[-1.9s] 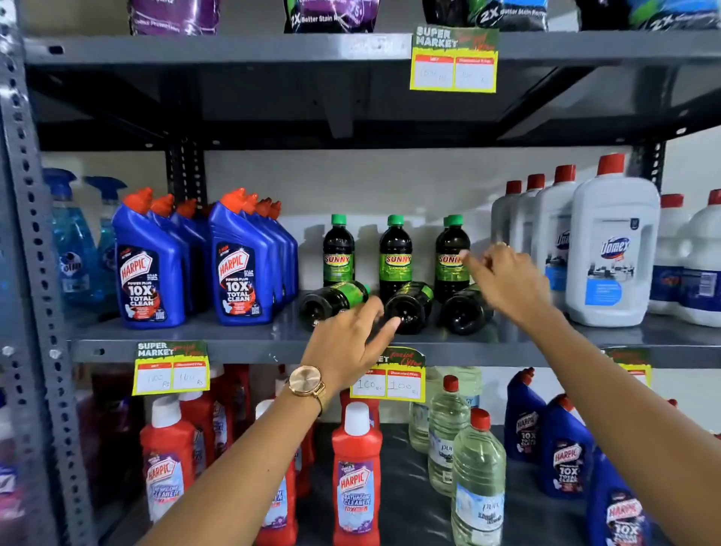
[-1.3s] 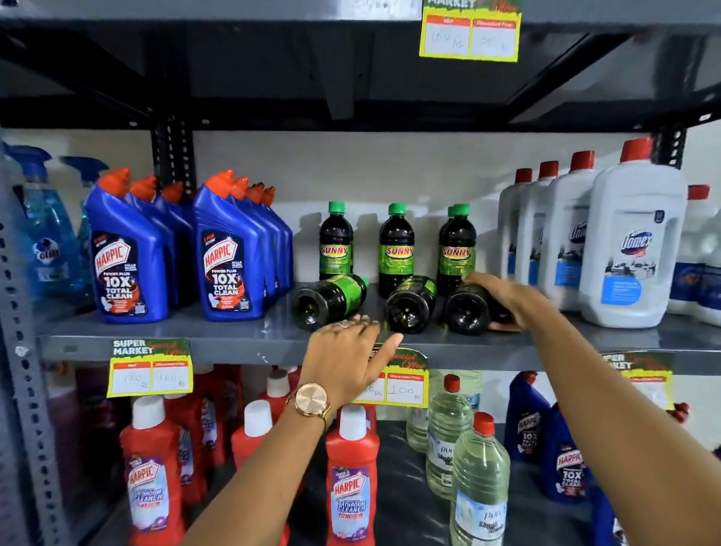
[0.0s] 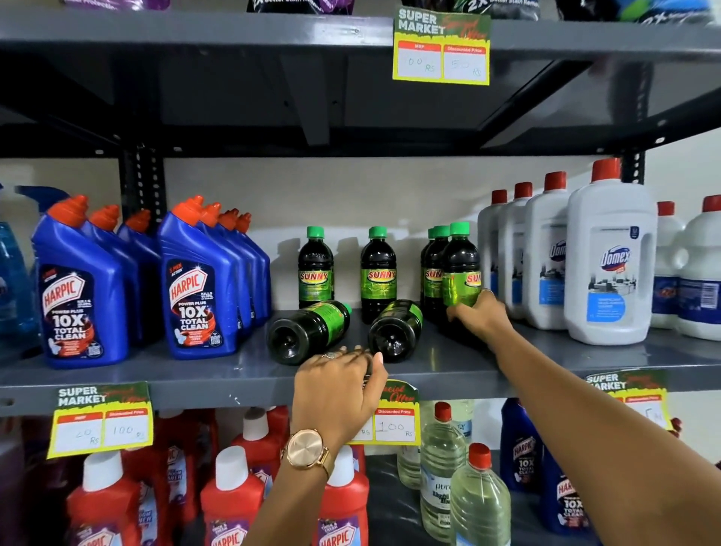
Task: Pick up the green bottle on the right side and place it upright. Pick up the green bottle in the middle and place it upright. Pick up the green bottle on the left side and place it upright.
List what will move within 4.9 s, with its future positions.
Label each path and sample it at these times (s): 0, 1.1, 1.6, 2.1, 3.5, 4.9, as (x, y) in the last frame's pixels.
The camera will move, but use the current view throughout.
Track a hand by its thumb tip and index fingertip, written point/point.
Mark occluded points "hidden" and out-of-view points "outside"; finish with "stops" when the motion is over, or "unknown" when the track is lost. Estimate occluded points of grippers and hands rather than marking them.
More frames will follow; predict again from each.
dark Sunny bottle with green cap: (395, 330) (394, 331) (388, 290) (388, 280) stops
dark Sunny bottle with green cap: (309, 331) (309, 331) (309, 331) (309, 331) (309, 331) (315, 284)
left hand: (375, 354)/(363, 382) (378, 357)/(361, 381) (378, 355)/(358, 376) (377, 354)/(356, 377) (363, 378)/(353, 354) (258, 364)/(257, 369)
right hand: (448, 313)/(460, 315) (374, 290)/(410, 329) (371, 289)/(400, 299) (374, 313)/(399, 297) (367, 279)/(419, 291) (292, 296)/(338, 284)

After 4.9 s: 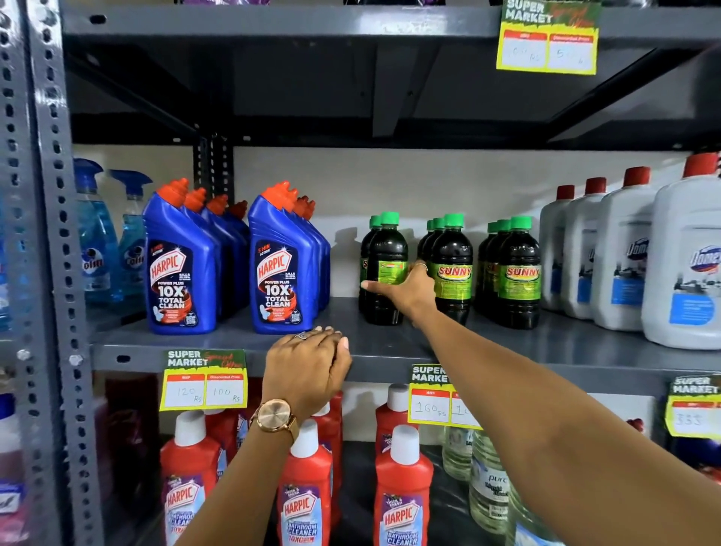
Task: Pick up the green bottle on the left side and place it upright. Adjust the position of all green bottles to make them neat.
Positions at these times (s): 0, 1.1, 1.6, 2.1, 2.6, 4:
left hand: (342, 341)/(336, 347) (339, 341)/(335, 352) (340, 343)/(336, 353) (339, 341)/(333, 360) (394, 312)/(344, 274) (387, 316)/(367, 301)
right hand: (363, 281)/(404, 272) (363, 309)/(391, 290) (368, 313)/(381, 297) (356, 306)/(387, 289) (433, 305)/(475, 288) (429, 314)/(457, 297)

